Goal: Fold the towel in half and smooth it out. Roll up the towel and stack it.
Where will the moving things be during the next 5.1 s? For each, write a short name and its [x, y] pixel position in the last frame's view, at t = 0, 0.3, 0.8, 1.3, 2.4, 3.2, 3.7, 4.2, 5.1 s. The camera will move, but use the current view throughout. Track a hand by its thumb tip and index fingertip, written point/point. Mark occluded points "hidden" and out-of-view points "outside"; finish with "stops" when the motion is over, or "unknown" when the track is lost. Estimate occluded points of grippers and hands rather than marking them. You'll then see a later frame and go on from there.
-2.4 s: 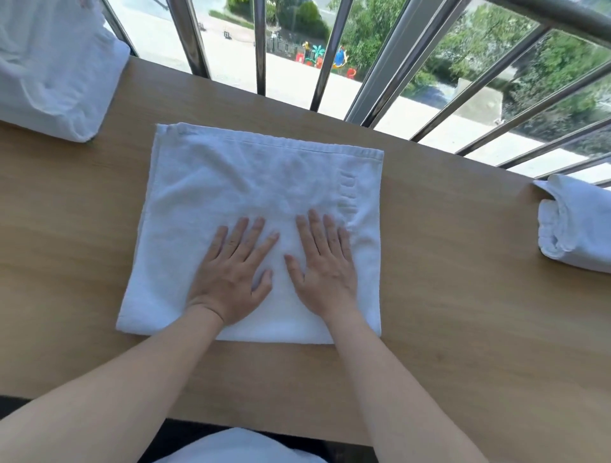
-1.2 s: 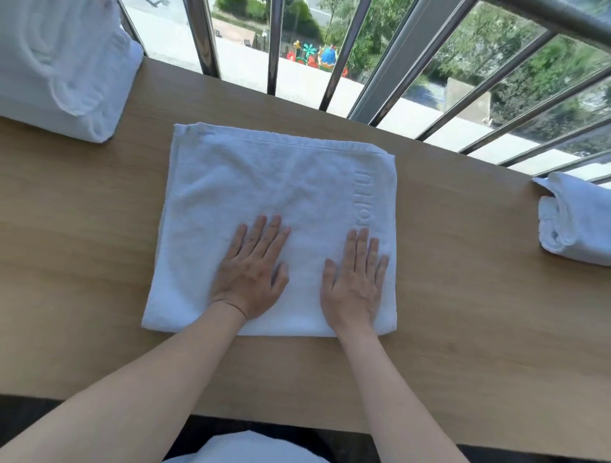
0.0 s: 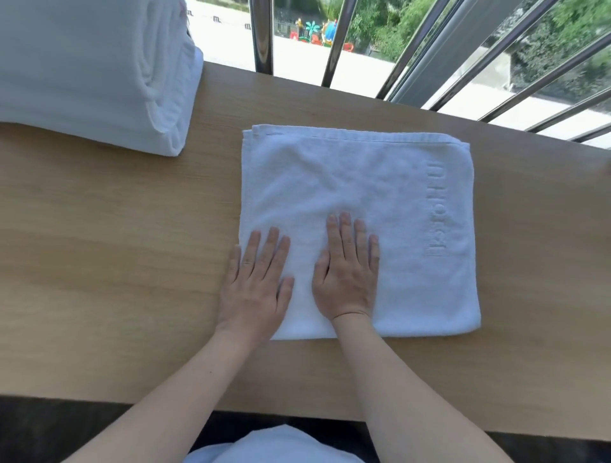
white towel with embossed lettering: [358, 231] [358, 231] [358, 231] [372, 237] [355, 193] [356, 193] [362, 213] [364, 203] outside
left hand: [287, 277]/[279, 238] [283, 273]/[282, 241] [319, 350]/[313, 322] [304, 309]/[295, 299] [346, 180]/[341, 152] [316, 169]/[283, 136] [321, 197]/[295, 171] [336, 185]/[313, 151] outside
right hand: [328, 250]/[337, 218] [329, 269]/[347, 233] [427, 329]/[437, 293] [467, 312]/[465, 306] [357, 189]/[356, 160] [423, 180]/[443, 158] [421, 214]/[433, 196] [407, 187]/[418, 157] outside

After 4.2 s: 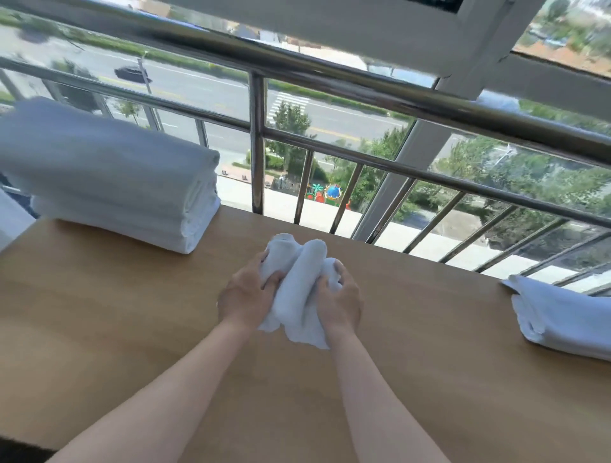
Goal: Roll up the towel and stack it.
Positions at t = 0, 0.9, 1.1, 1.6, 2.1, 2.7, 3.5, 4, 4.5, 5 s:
white towel with embossed lettering: [299, 286] [128, 137] [138, 158] [130, 156] [135, 161] [121, 156] [132, 159] stops
left hand: [278, 270]/[268, 252] [20, 74]/[12, 58] [41, 106]/[40, 89] [25, 92]/[12, 67] [35, 111]/[22, 82] [46, 103]/[47, 90] [59, 115]/[67, 96] [89, 129]/[97, 115] [182, 216]/[198, 194] [328, 338]/[326, 302]
right hand: [322, 276]/[329, 260] [149, 111]/[172, 100] [164, 133]/[188, 120] [165, 134]/[188, 128] [186, 146]/[198, 141] [118, 116]/[132, 104] [147, 138]/[180, 133] [161, 151]/[187, 142] [202, 215]/[219, 204] [373, 365]/[389, 349]

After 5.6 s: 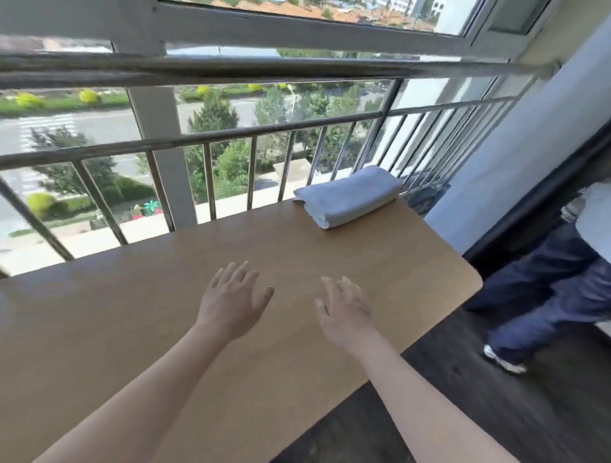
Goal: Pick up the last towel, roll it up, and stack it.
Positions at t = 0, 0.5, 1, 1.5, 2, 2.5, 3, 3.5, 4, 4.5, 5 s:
plain white towel: [349, 195] [349, 195] [349, 195] [342, 203] [342, 201] [349, 190] [351, 201] [275, 290] [58, 405] outside outside
left hand: [269, 286]/[256, 268] [319, 240]/[305, 238] [349, 207]/[333, 202] [364, 208]/[348, 195] [352, 204]/[341, 197] [351, 170]/[340, 177] [359, 185]/[339, 191] [271, 314]/[236, 348] outside unknown
right hand: [320, 296]/[325, 275] [363, 255]/[367, 245] [370, 208]/[371, 197] [373, 197]/[369, 185] [370, 186]/[370, 182] [372, 159]/[384, 164] [384, 171]/[400, 179] [314, 261]/[336, 253] [48, 372]/[131, 322] outside unknown

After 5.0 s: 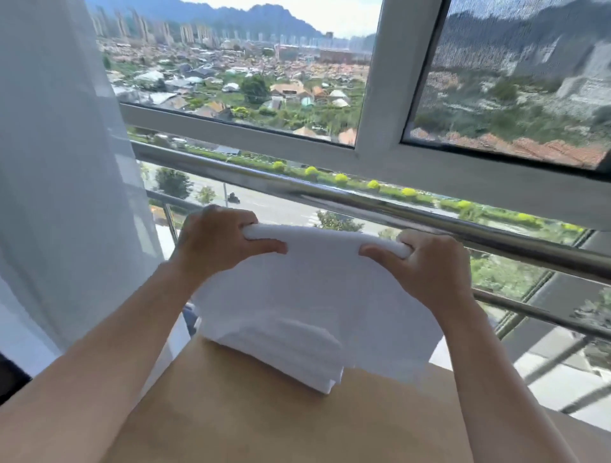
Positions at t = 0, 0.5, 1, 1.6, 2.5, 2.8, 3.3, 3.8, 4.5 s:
plain white towel: [320, 282] [269, 232] [258, 258] [274, 266] [274, 267] [273, 273] [268, 283] stops
left hand: [285, 247]/[239, 241] [250, 233]/[224, 221] [229, 244]/[207, 255] [257, 251]/[257, 247] [260, 227]/[258, 226] [277, 253]/[283, 245] [247, 251]/[252, 235] [248, 257]/[254, 240] [245, 260]/[250, 243]
right hand: [365, 248]/[419, 263] [304, 244]/[338, 261] [304, 271]/[328, 304] [312, 274]/[325, 276] [327, 247]/[329, 242] [295, 252]/[300, 245] [332, 277]/[349, 269] [318, 277]/[333, 268] [318, 287]/[335, 275]

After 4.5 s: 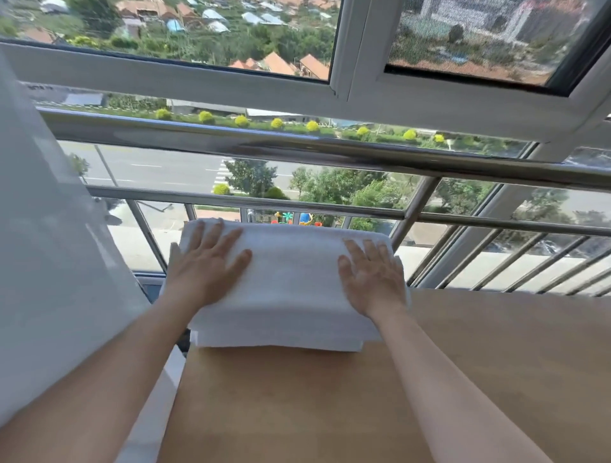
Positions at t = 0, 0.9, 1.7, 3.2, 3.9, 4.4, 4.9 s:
left hand: [246, 249]/[236, 225] [479, 385]/[449, 342] outside outside outside outside outside
right hand: [344, 257]/[350, 237] [537, 395]/[528, 358] outside outside outside outside outside

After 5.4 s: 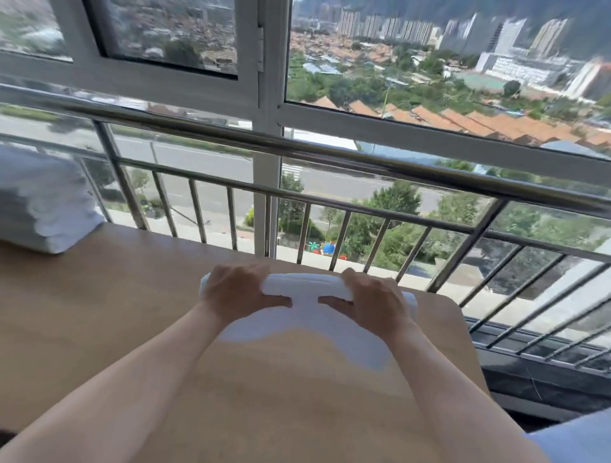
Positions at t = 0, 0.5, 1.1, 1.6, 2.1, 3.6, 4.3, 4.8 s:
white ribbed towel: [307, 301] [220, 320] outside outside outside outside outside outside
left hand: [291, 304]/[256, 285] [196, 330]/[151, 315] outside outside outside outside outside outside
right hand: [322, 299]/[349, 287] [238, 316]/[283, 301] outside/[64, 263] outside outside outside outside outside/[17, 145]

